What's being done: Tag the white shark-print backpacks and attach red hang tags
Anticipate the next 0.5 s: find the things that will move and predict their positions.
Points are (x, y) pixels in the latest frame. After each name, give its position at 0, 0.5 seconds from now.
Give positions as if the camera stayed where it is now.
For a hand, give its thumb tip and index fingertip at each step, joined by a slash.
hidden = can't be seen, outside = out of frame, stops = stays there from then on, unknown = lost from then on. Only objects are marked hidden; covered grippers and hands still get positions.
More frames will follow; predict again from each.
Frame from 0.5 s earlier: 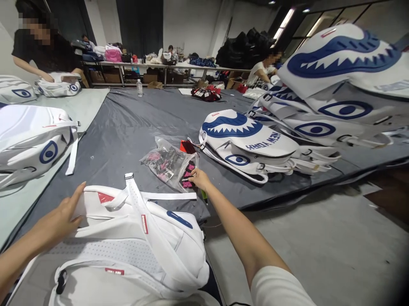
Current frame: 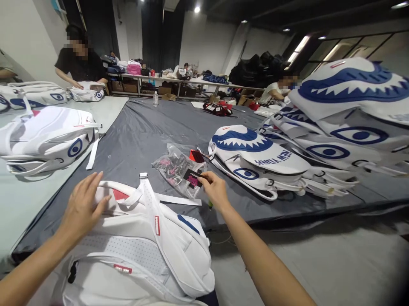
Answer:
white shark-print backpack: (141, 247) (115, 258)
clear plastic bag of tags: (179, 170) (166, 175)
small black and pink tag: (193, 178) (154, 216)
left hand: (108, 194)/(106, 174) (147, 223)/(150, 219)
right hand: (199, 177)/(197, 179) (165, 214)/(157, 213)

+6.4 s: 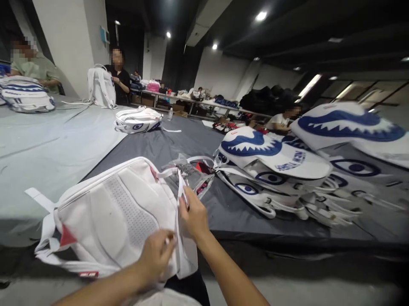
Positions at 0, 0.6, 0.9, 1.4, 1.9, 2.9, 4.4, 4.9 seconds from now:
white shark-print backpack: (121, 221) (129, 219) (134, 223) (154, 226) (149, 224) (153, 222) (141, 213) (139, 211)
green pen-shaped tool: hidden (170, 215) (175, 200) (216, 248) (183, 198) (184, 201) (195, 209) (192, 206)
left hand: (176, 236)/(180, 226) (160, 229)/(162, 228) (130, 169)/(118, 163) (121, 207)/(113, 192) (168, 207)/(167, 197) (160, 200)/(151, 193) (172, 212)/(170, 213) (172, 210)/(169, 212)
right hand: (180, 198)/(179, 186) (156, 216)/(147, 209) (167, 192)/(163, 189) (197, 220)/(204, 207) (176, 193)/(180, 187) (175, 194)/(181, 188) (181, 200)/(180, 210) (179, 198)/(179, 206)

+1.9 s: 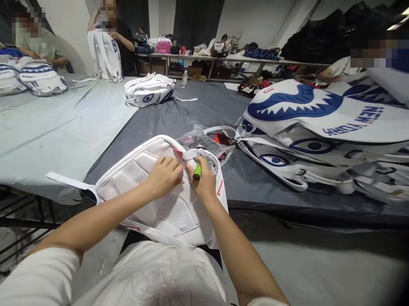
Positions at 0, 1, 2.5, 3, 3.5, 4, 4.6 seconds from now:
white shark-print backpack: (163, 194) (167, 192) (155, 185) stops
green pen-shaped tool: (197, 171) (198, 174) (210, 181) (207, 178) (205, 174) stops
left hand: (182, 179)/(179, 169) (173, 172)/(163, 166) (186, 184)/(183, 185) (185, 182)/(183, 184) stops
right hand: (189, 165)/(194, 160) (189, 166)/(195, 161) (195, 172)/(194, 181) (192, 171)/(193, 179) stops

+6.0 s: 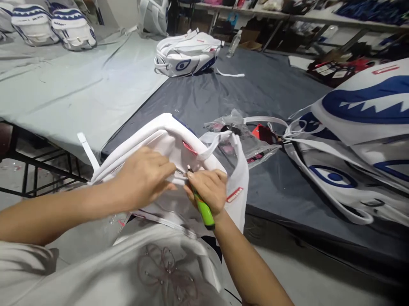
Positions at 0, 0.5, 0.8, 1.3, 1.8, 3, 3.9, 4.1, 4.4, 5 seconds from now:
white shark-print backpack: (173, 178) (169, 187) (171, 183) (171, 183) (171, 181) (169, 176) (165, 176) stops
green pen-shaped tool: (203, 207) (185, 193) (196, 175) (193, 155) (192, 155) (194, 163) (190, 163) stops
left hand: (176, 179)/(167, 178) (175, 150)/(191, 120) (175, 153)/(197, 126) (177, 151)/(195, 127) (179, 154)/(200, 127) (182, 151)/(193, 127) (182, 148)/(192, 127) stops
right hand: (184, 185)/(183, 178) (181, 177)/(174, 170) (186, 165)/(183, 159) (188, 157)/(196, 137) (194, 157)/(195, 140) (189, 165)/(184, 160) (189, 164)/(183, 164) (188, 165)/(183, 161) (187, 165)/(183, 160) (185, 163)/(182, 158)

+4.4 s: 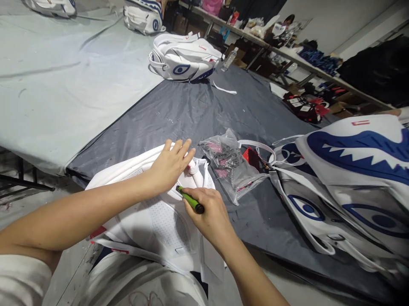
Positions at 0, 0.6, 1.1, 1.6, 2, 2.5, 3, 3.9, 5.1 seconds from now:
white shark-print backpack: (157, 212) (157, 215) (159, 215) (162, 218) (169, 233) (172, 238) (168, 233) (164, 217) (160, 219)
green pen-shaped tool: (191, 201) (192, 202) (192, 201) (192, 203) (174, 204) (172, 218) (175, 146) (176, 143) (167, 183)
left hand: (180, 169)/(195, 150) (181, 169)/(195, 150) (181, 168)/(194, 150) (175, 172)/(196, 150) (152, 182)/(174, 135) (150, 187)/(174, 135) (149, 173)/(171, 131) (150, 166)/(169, 135) (153, 168)/(169, 138)
right hand: (187, 200)/(181, 191) (185, 198)/(181, 189) (185, 198)/(180, 190) (185, 201)/(181, 194) (166, 210)/(162, 199) (164, 219)/(158, 203) (159, 176)/(165, 147) (163, 167)/(166, 144) (164, 184)/(158, 176)

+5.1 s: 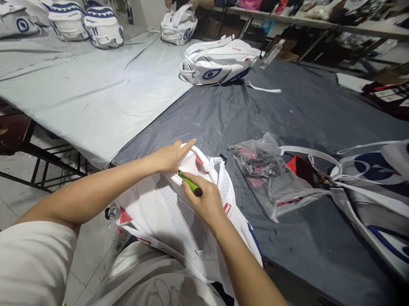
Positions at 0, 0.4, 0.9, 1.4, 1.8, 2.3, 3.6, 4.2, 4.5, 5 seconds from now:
white shark-print backpack: (182, 217) (183, 217) (182, 216) (179, 216) (178, 214) (181, 215) (178, 217) (179, 216) (181, 219) (176, 211)
green pen-shaped tool: (190, 184) (196, 187) (194, 187) (194, 185) (190, 184) (193, 184) (189, 183) (194, 183) (194, 181) (318, 221)
right hand: (187, 184)/(182, 176) (188, 186)/(183, 177) (188, 186)/(181, 178) (189, 186)/(182, 179) (188, 185)/(180, 176) (188, 183)/(181, 176) (186, 184)/(179, 177) (186, 184)/(179, 176) (184, 183)/(177, 174) (307, 216)/(296, 202)

